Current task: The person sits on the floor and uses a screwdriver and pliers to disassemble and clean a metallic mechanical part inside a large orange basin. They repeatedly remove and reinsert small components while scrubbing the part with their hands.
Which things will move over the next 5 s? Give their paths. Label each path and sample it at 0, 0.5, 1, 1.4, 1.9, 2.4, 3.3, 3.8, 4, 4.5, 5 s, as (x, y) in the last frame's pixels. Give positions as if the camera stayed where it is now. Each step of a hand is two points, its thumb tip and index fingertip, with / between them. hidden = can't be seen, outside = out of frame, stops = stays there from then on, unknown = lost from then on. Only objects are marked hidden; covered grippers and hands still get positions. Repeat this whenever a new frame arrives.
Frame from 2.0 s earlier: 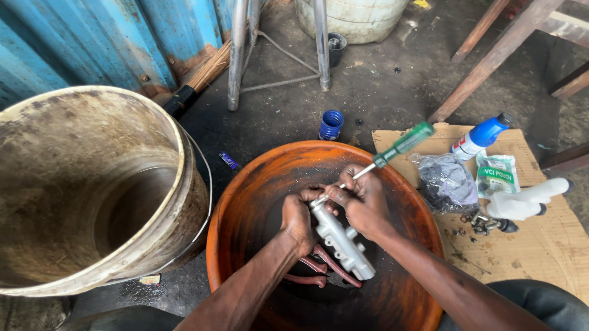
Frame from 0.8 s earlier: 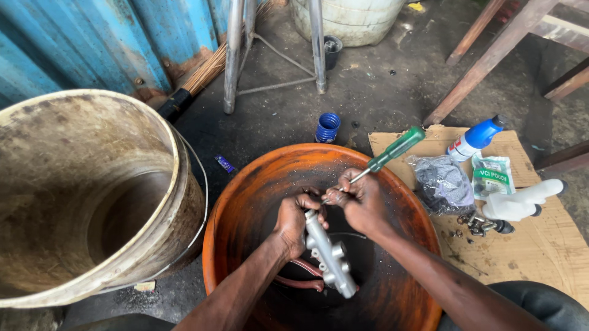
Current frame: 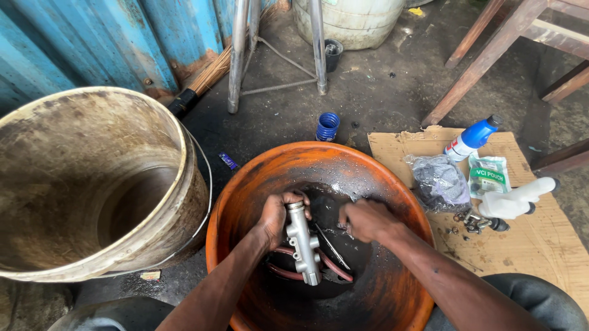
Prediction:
silver metal master cylinder: (303, 244) (305, 244) (315, 247) (316, 246) (321, 251) (321, 251) (316, 255) stops
small dark piece of sandpaper: (342, 223) (313, 198) (312, 201) (311, 204) (310, 207) (310, 210) (305, 211) (312, 209) (312, 207) (325, 212) (318, 212)
left hand: (297, 197)/(308, 204) (302, 198)/(313, 206) (299, 201)/(312, 204) (303, 201)/(311, 209) (306, 206)/(312, 207) (306, 207)/(311, 207) (305, 209)/(307, 205) (308, 193)/(315, 209) (304, 188)/(313, 210) (322, 206)/(322, 213) (321, 205)/(318, 211)
right hand: (364, 230)/(346, 221) (327, 204)/(312, 195) (318, 218)/(303, 209) (325, 209)/(310, 203) (332, 212)/(313, 204) (333, 218)/(317, 210) (314, 218)/(309, 210) (319, 212)/(314, 202) (316, 212)/(311, 202) (325, 209)/(320, 208) (320, 214)/(315, 208)

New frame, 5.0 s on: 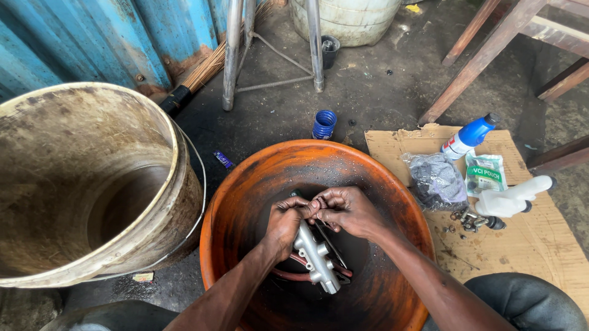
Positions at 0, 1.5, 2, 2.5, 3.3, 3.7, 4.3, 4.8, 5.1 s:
silver metal master cylinder: (316, 257) (317, 265) (316, 267) (309, 264) (312, 268) stops
small dark piece of sandpaper: (316, 211) hidden hidden (346, 218) hidden hidden hidden hidden hidden
left hand: (319, 204)/(316, 210) (295, 202)/(305, 197) (300, 197)/(309, 202) (298, 191)/(310, 216) (297, 210)/(304, 210) (296, 213)/(299, 214) stops
right hand: (318, 214)/(313, 207) (308, 225)/(302, 221) (305, 228)/(302, 224) (359, 223)/(350, 215) (310, 235)/(306, 228) (308, 235)/(303, 234) (315, 227)/(310, 227) stops

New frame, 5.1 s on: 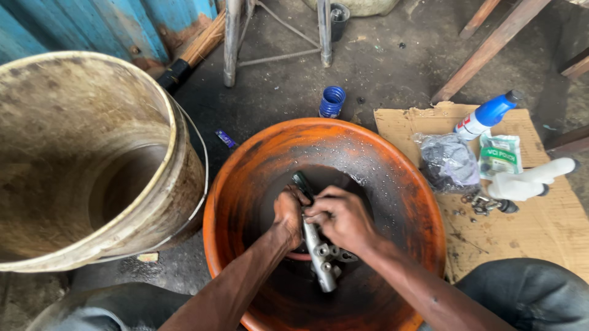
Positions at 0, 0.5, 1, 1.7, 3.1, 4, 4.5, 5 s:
small dark piece of sandpaper: hidden (318, 213) (332, 193) hidden (347, 197) hidden hidden hidden
left hand: (300, 197)/(302, 199) (304, 199)/(304, 201) (302, 185)/(300, 198) (294, 187)/(300, 195) (313, 187)/(313, 196) (300, 198)/(303, 198) stops
right hand: (317, 214)/(311, 214) (331, 210)/(323, 210) (347, 196)/(331, 188) (330, 208)/(311, 207) (365, 213)/(349, 193) (309, 226)/(306, 219) (311, 212)/(312, 205) (314, 220)/(310, 214)

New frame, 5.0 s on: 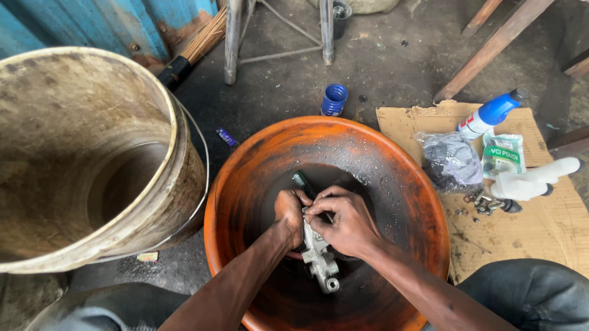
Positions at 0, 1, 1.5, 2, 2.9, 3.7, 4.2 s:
small dark piece of sandpaper: hidden hidden (323, 203) hidden hidden (343, 200) hidden
left hand: (302, 197)/(305, 201) (296, 195)/(304, 193) (302, 197)/(305, 197) (313, 198)/(316, 196) (301, 196)/(307, 198) (311, 201)/(323, 207) (305, 200)/(313, 206)
right hand: (316, 222)/(311, 215) (314, 218)/(305, 216) (334, 202)/(327, 200) (326, 207)/(325, 201) (315, 210)/(314, 205) (358, 205)/(347, 195) (331, 205)/(315, 204)

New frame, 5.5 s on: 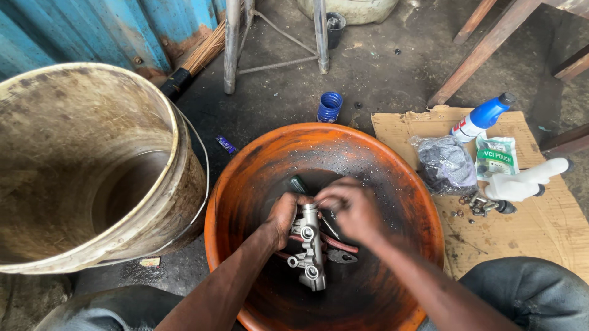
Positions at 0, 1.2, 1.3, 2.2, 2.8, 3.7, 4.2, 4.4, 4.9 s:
silver metal master cylinder: (310, 246) (321, 250) (320, 253) (294, 251) (302, 256) (305, 209) (291, 203) (295, 204) (291, 213)
left hand: (310, 201)/(319, 209) (325, 196)/(319, 211) (337, 233)/(318, 219) (328, 235)/(329, 230) (327, 242)/(330, 234) (315, 226)/(318, 215) (321, 219)/(321, 195) (314, 221)/(319, 203) (313, 224)/(317, 204)
right hand: (326, 200)/(321, 197) (354, 208)/(349, 197) (351, 202)/(350, 198) (320, 216)/(327, 213) (318, 214)/(310, 214) (343, 218)/(326, 188) (352, 209)/(334, 198) (340, 208)/(334, 197) (341, 210)/(342, 205)

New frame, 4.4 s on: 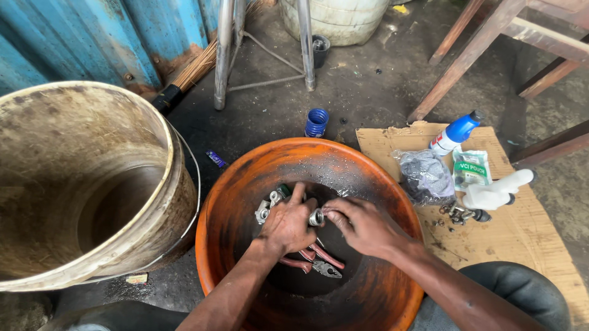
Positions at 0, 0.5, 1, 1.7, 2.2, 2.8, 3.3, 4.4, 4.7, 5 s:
silver metal master cylinder: (287, 213) (284, 223) (284, 226) (298, 212) (293, 213) (294, 212) (291, 212) (296, 214) (294, 215) (294, 220)
small dark piece of sandpaper: (325, 211) hidden hidden (340, 211) (330, 215) (319, 221) (316, 223) (332, 217) (328, 219) (329, 225)
left hand: (306, 230)/(311, 213) (305, 233)/(309, 213) (312, 239)/(313, 219) (319, 230)/(323, 216) (312, 232)/(325, 209) (315, 232)/(321, 207) (314, 231)/(318, 208) (318, 233)/(311, 207) (316, 231)/(310, 217) (307, 227)/(309, 221)
right hand: (331, 216)/(326, 206) (331, 219)/(332, 214) (322, 218)/(329, 224) (347, 213)/(345, 205) (340, 229)/(323, 224) (325, 227)/(321, 223) (320, 226)/(317, 223) (338, 223)/(336, 214) (332, 222)/(333, 216) (331, 226)/(332, 225)

